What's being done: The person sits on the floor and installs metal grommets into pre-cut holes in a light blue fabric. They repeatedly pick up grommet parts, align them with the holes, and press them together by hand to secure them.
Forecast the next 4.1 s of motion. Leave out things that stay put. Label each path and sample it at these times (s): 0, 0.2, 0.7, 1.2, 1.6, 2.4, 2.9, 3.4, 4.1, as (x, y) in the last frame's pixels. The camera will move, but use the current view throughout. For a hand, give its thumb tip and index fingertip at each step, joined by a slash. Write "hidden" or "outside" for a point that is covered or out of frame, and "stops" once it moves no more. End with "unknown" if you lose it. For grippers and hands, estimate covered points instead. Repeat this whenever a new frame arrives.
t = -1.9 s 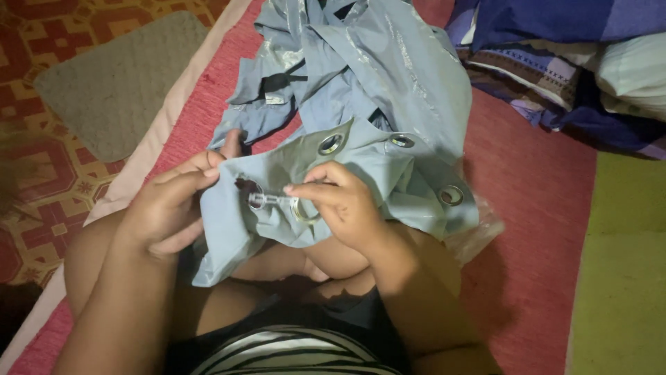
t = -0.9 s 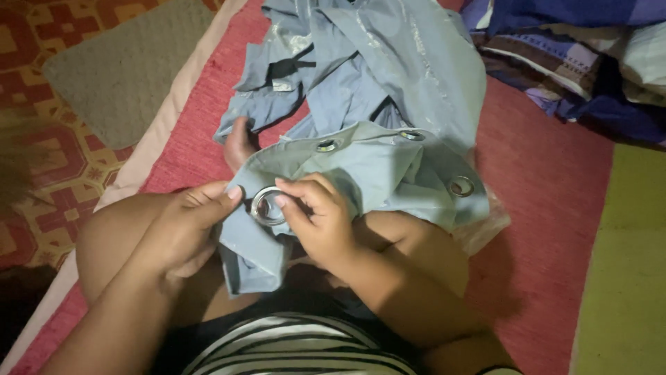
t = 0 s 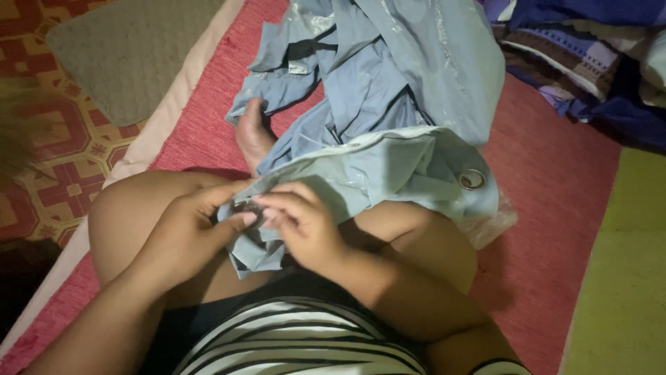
light blue curtain fabric: (366, 170) (363, 171) (365, 172) (373, 168) (373, 160) stops
silver metal grommet ring: (251, 214) (247, 210) (259, 225) (269, 222) (275, 215) (283, 201) (291, 200) (289, 204) (289, 196)
left hand: (250, 216)/(261, 192) (245, 212)/(257, 190) (256, 230)/(268, 206) (263, 220)/(265, 195) (269, 213)/(274, 206) (269, 221)/(274, 194) (270, 217)/(272, 209) (268, 218)/(272, 220) (270, 218)/(277, 208)
right hand: (272, 215)/(263, 201) (280, 206)/(277, 176) (282, 208)/(282, 164) (289, 212)/(284, 198) (297, 197)/(292, 177) (299, 198)/(297, 188) (304, 195)/(308, 187) (304, 200)/(308, 191) (305, 192)/(306, 162)

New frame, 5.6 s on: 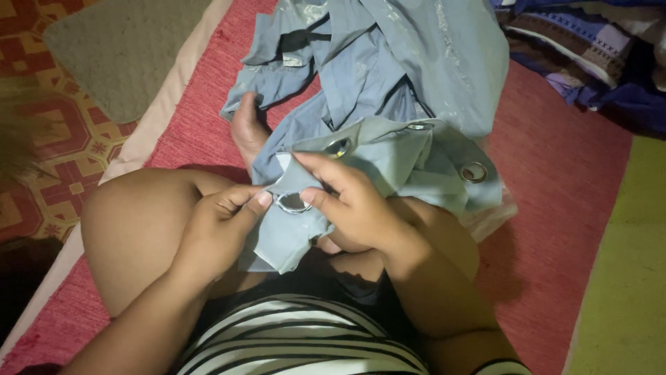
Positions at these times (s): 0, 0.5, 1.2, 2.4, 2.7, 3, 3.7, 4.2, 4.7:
left hand: (271, 201)/(282, 203) (276, 201)/(279, 201) (273, 217)/(278, 190) (274, 217)/(277, 206) (274, 212)/(283, 207) (281, 211)/(282, 202) (283, 212)/(286, 204) (275, 203)/(280, 192) (270, 195)/(272, 191)
right hand: (304, 195)/(295, 156) (311, 189)/(300, 174) (310, 189)/(302, 176) (307, 194)/(300, 180) (302, 194)/(297, 180) (297, 192)/(305, 177) (307, 191)/(296, 179) (309, 189)/(292, 166) (303, 214)/(289, 162)

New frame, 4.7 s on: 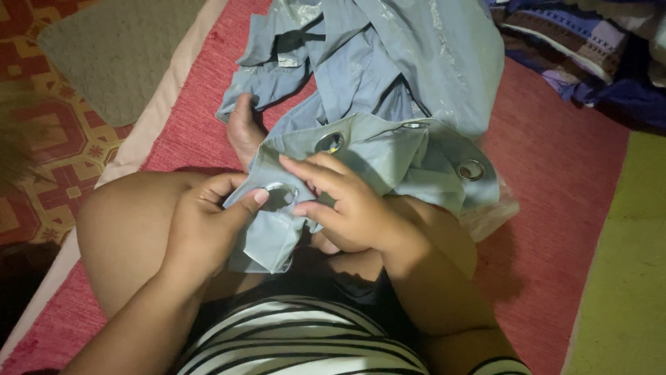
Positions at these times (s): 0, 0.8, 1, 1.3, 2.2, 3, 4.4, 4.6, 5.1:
silver metal grommet ring: (277, 196) (274, 191) (271, 190) (280, 193) (275, 178) (277, 184) (270, 197) (277, 204) (285, 206)
left hand: (265, 196)/(267, 191) (266, 193)/(266, 187) (259, 187)/(261, 188) (267, 195)/(266, 195) (263, 187)/(265, 174) (259, 189)/(262, 181) (253, 173)/(261, 172) (265, 183)/(272, 178) (282, 203)/(285, 191)
right hand: (298, 214)/(282, 162) (295, 200)/(295, 182) (297, 203)/(291, 178) (303, 192)/(293, 169) (292, 195)/(289, 189) (304, 176)/(296, 180) (297, 183)/(312, 165) (295, 189)/(295, 169) (300, 185)/(305, 185)

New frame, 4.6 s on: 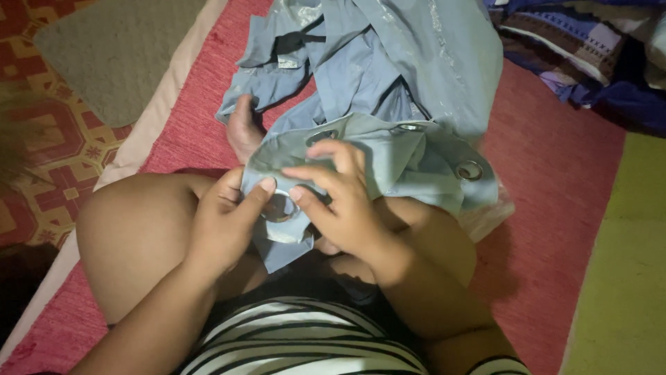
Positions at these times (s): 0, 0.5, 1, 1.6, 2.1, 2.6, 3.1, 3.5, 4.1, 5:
silver metal grommet ring: (278, 205) (286, 207) (276, 209) (277, 214) (285, 219) (283, 225) (283, 217) (285, 217) stops
left hand: (266, 184)/(273, 179) (282, 204)/(286, 192) (273, 193)/(279, 189) (271, 193)/(280, 203) (286, 215)/(289, 209) (281, 231)/(288, 224) (276, 203)/(267, 197) (274, 195)/(270, 193) (288, 212)/(270, 176) (287, 216)/(283, 170)
right hand: (296, 190)/(296, 171) (301, 186)/(306, 186) (297, 194)/(298, 189) (294, 199)/(299, 192) (293, 199)/(302, 198) (293, 209)/(296, 215) (292, 206)/(289, 194) (294, 200)/(298, 199) (303, 198)/(301, 201) (308, 215)/(304, 204)

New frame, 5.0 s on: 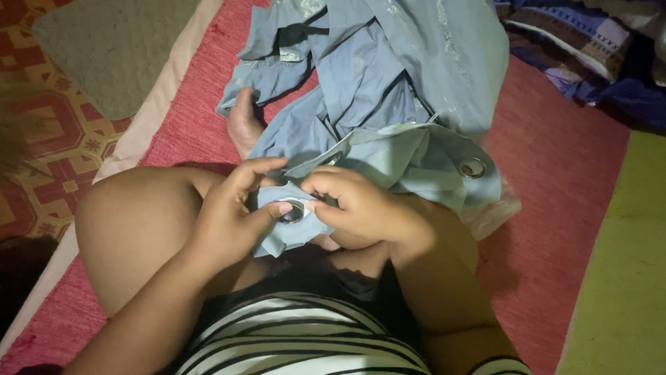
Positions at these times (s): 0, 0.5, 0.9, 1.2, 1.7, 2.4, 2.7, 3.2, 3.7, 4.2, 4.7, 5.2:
light blue curtain fabric: (373, 156) (375, 156) (372, 152) (372, 149) (372, 152) (372, 145) (379, 150) (373, 146) (372, 150) (372, 147) (375, 123) (377, 122)
silver metal grommet ring: (290, 210) (289, 203) (273, 186) (279, 189) (282, 194) (280, 192) (289, 194) (287, 198) (292, 187) (298, 193) (336, 163) (340, 168)
left hand: (288, 210)/(284, 163) (289, 198)/(282, 173) (266, 180)/(255, 153) (282, 186)/(263, 162) (274, 186)/(274, 150) (283, 185)/(261, 133) (290, 192)/(266, 135) (279, 189)/(258, 136) (257, 179)/(257, 148) (269, 188)/(279, 163) (321, 150)/(320, 131) (314, 176)/(330, 145)
right hand: (309, 209)/(305, 198) (303, 188)/(297, 175) (299, 193)/(300, 176) (299, 184)/(304, 180) (306, 189)/(299, 190) (311, 183)/(314, 180) (306, 185)/(307, 168) (308, 182)/(308, 177) (300, 182)/(299, 167) (306, 180)/(300, 173) (359, 166)/(360, 144) (358, 157)/(357, 152)

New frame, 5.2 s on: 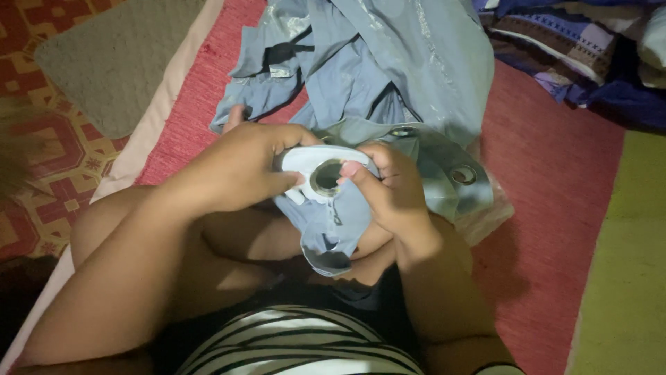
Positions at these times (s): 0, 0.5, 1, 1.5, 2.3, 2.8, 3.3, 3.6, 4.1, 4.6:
light blue curtain fabric: (364, 131) (366, 133) (368, 136) (368, 139) (372, 140) (372, 139) (372, 140) (346, 162) (372, 118) (393, 117)
silver metal grommet ring: (330, 177) (334, 180) (320, 175) (318, 178) (314, 165) (317, 170) (290, 174) (244, 184) (228, 184) hidden
left hand: (304, 185)/(319, 155) (313, 196)/(347, 132) (305, 183)/(324, 131) (305, 181)/(308, 167) (315, 181)/(308, 157) (317, 177)/(309, 150) (290, 172)/(295, 157) (222, 182)/(252, 177) (198, 210)/(220, 181) (195, 184)/(180, 152)
right hand: (348, 166)/(347, 160) (348, 167)/(346, 164) (343, 188)/(335, 160) (340, 191)/(331, 173) (336, 179)/(330, 166) (333, 181)/(342, 171) (341, 171)/(332, 163) (353, 152)/(356, 113) (361, 150)/(358, 148) (378, 147)/(379, 154)

